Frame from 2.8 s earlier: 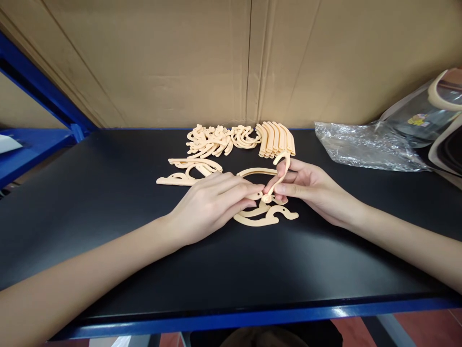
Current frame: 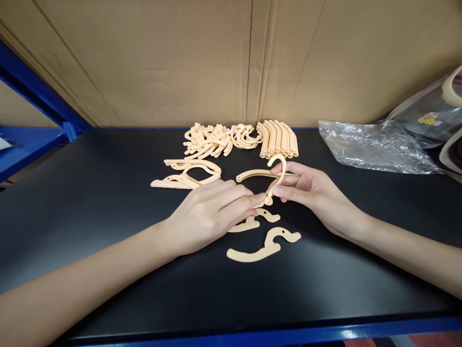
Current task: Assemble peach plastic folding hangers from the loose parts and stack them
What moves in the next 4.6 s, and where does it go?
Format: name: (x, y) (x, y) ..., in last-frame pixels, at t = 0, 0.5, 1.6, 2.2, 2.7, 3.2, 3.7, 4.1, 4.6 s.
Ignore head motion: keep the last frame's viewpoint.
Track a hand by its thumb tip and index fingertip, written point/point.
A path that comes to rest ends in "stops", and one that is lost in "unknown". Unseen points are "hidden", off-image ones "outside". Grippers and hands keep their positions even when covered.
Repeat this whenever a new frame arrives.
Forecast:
peach hanger hook: (282, 173) (280, 176) (279, 178) (284, 178) (287, 178) (288, 174) (239, 158) (230, 150) (243, 162)
peach curved hanger arm: (258, 204) (195, 180) (202, 176) (201, 177) (201, 177) (252, 198) (210, 209) (210, 207) (216, 216)
peach curved hanger arm: (262, 173) (262, 173) (262, 173) (262, 173) (262, 173) (262, 173) (266, 177) (268, 181) (262, 195)
left hand: (256, 211)/(262, 201) (256, 212)/(265, 202) (255, 216)/(271, 208) (252, 212)/(265, 203) (251, 213)/(264, 202) (253, 206)/(259, 194) (244, 184)/(238, 180) (236, 170)/(245, 174) (244, 179)/(256, 187)
right hand: (275, 191)/(270, 176) (273, 191)/(267, 177) (270, 198)/(273, 186) (271, 199)/(281, 188) (271, 201)/(282, 192) (277, 188)/(278, 176) (277, 182)/(265, 170) (284, 183)/(269, 182) (272, 202)/(260, 192)

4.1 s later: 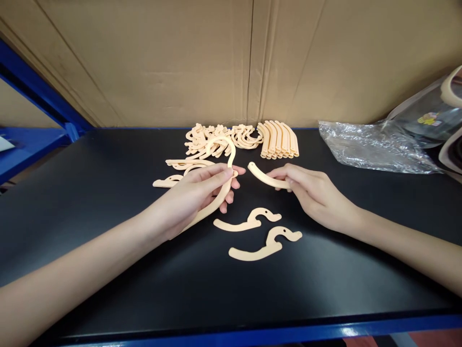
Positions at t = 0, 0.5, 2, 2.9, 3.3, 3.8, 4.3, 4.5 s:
peach hanger hook: (232, 149) (245, 163) (249, 171) (253, 159) (261, 172) (263, 169) (277, 159) (273, 163)
peach curved hanger arm: (212, 206) (218, 217) (208, 221) (224, 204) (173, 203) (242, 212) (265, 195) (265, 195)
peach curved hanger arm: (269, 180) (263, 194) (259, 201) (262, 199) (268, 200) (275, 173) (282, 150) (275, 156)
left hand: (237, 170)/(246, 174) (245, 178)/(257, 186) (248, 192)/(258, 192) (247, 192)/(249, 207) (250, 209)/(225, 216) (257, 219)/(248, 203) (242, 194)/(245, 186) (239, 193)/(247, 186)
right hand: (285, 183)/(270, 181) (273, 201)/(261, 192) (273, 203)/(262, 196) (273, 205)/(261, 195) (271, 204)/(265, 190) (273, 203)/(265, 191) (293, 179)/(289, 176) (293, 178)/(282, 179)

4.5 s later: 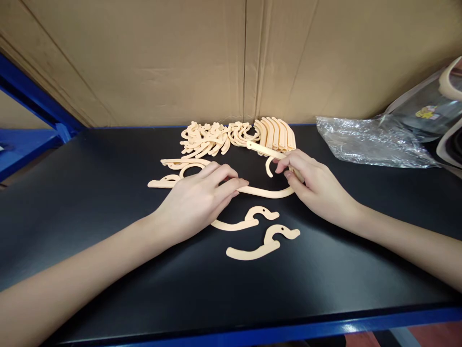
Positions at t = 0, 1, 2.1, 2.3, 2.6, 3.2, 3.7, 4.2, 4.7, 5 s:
peach hanger hook: (271, 161) (261, 175) (261, 175) (261, 175) (261, 175) (261, 175) (259, 174) (270, 161) stops
peach curved hanger arm: (263, 193) (265, 194) (265, 194) (265, 194) (265, 194) (265, 194) (262, 192) (267, 179) (269, 183) (269, 185)
peach curved hanger arm: (272, 153) (270, 169) (270, 169) (270, 169) (270, 169) (270, 169) (267, 169) (279, 155) stops
peach notched hanger end piece: (248, 221) (248, 221) (248, 221) (248, 221) (248, 221) (262, 212) (259, 213) (228, 166) (235, 180) (232, 187)
right hand: (291, 175)/(280, 176) (342, 134)/(329, 115) unknown

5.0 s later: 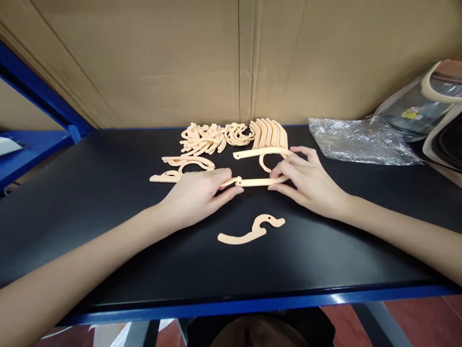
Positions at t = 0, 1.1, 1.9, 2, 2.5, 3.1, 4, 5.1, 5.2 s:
peach notched hanger end piece: (226, 182) (229, 187) (229, 193) (229, 193) (231, 189) stops
left hand: (240, 189)/(217, 194) (241, 195)/(224, 195) (242, 195)/(226, 196) (241, 195)/(224, 194) (238, 191)/(221, 195) (240, 197)/(224, 191) stops

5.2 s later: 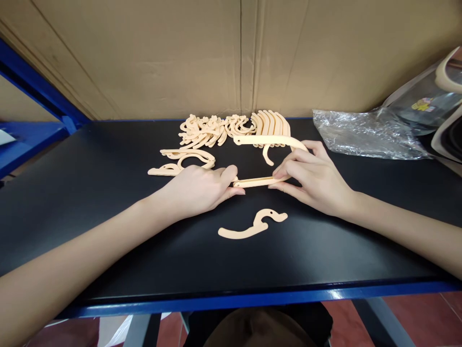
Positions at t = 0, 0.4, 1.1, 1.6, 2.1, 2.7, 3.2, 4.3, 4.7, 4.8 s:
peach hanger hook: (267, 150) (267, 151) (266, 152) (265, 151) (263, 153) (262, 157) (259, 164) (265, 149) (283, 130) (282, 130)
peach curved hanger arm: (262, 181) (262, 181) (262, 181) (262, 181) (260, 183) (261, 183) (260, 185) (264, 182) (271, 166) (271, 166)
peach curved hanger arm: (272, 140) (272, 142) (271, 142) (271, 141) (269, 143) (267, 147) (263, 156) (273, 138) (290, 119) (289, 120)
peach notched hanger end piece: (231, 183) (230, 182) (230, 183) (231, 185) (230, 184) (227, 185) hidden hidden (218, 163) (216, 162)
left hand: (240, 190)/(221, 184) (240, 188)/(221, 184) (240, 187)/(222, 184) (241, 189)/(222, 188) (239, 188)/(221, 185) (241, 191)/(224, 180) (245, 201)/(230, 182) (235, 178)/(238, 175) (233, 168)/(222, 153) (233, 165)/(222, 152)
right hand: (274, 180)/(281, 183) (274, 181)/(280, 183) (275, 181)/(279, 182) (275, 180)/(281, 184) (272, 186)/(278, 184) (271, 188)/(275, 185) (271, 194)/(277, 190) (272, 189)/(280, 184) (279, 175)/(290, 172) (278, 177)/(290, 173)

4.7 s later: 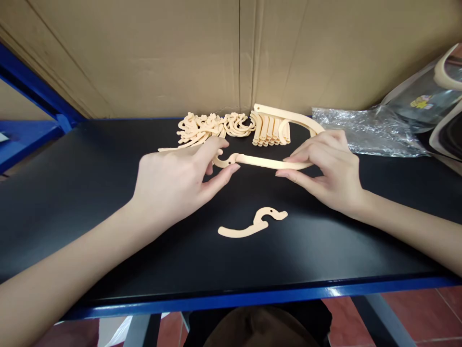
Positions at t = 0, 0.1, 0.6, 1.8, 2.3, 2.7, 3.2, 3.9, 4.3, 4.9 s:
peach hanger hook: (283, 126) (282, 126) (276, 125) (265, 144) (260, 139) (253, 156) (253, 167) (251, 163) (253, 165) (257, 167)
peach curved hanger arm: (271, 164) (271, 164) (268, 185) (250, 182) (245, 177) (245, 177) (243, 187) (233, 170) (233, 165) (238, 164)
peach curved hanger arm: (290, 116) (290, 117) (288, 114) (286, 158) (286, 166) (283, 172) (278, 186) (277, 187) (270, 194) (273, 197)
peach notched hanger end piece: (217, 161) (216, 160) (231, 147) (247, 162) hidden hidden hidden (235, 158) (238, 158) (246, 158)
left hand: (233, 165)/(222, 150) (232, 163)/(221, 150) (247, 191)/(232, 170) (231, 190)/(234, 186) (226, 185)/(247, 174) (218, 171)/(243, 172) (237, 179)/(244, 166) (247, 195)/(254, 174) (248, 196)/(255, 176) (248, 198)/(256, 178)
right hand: (279, 172)/(290, 170) (278, 174)/(290, 170) (269, 192)/(271, 169) (285, 160)/(278, 158) (276, 171)/(271, 160) (276, 179)/(264, 167) (272, 194)/(257, 181) (264, 213)/(255, 184) (264, 213)/(254, 189) (268, 210)/(257, 189)

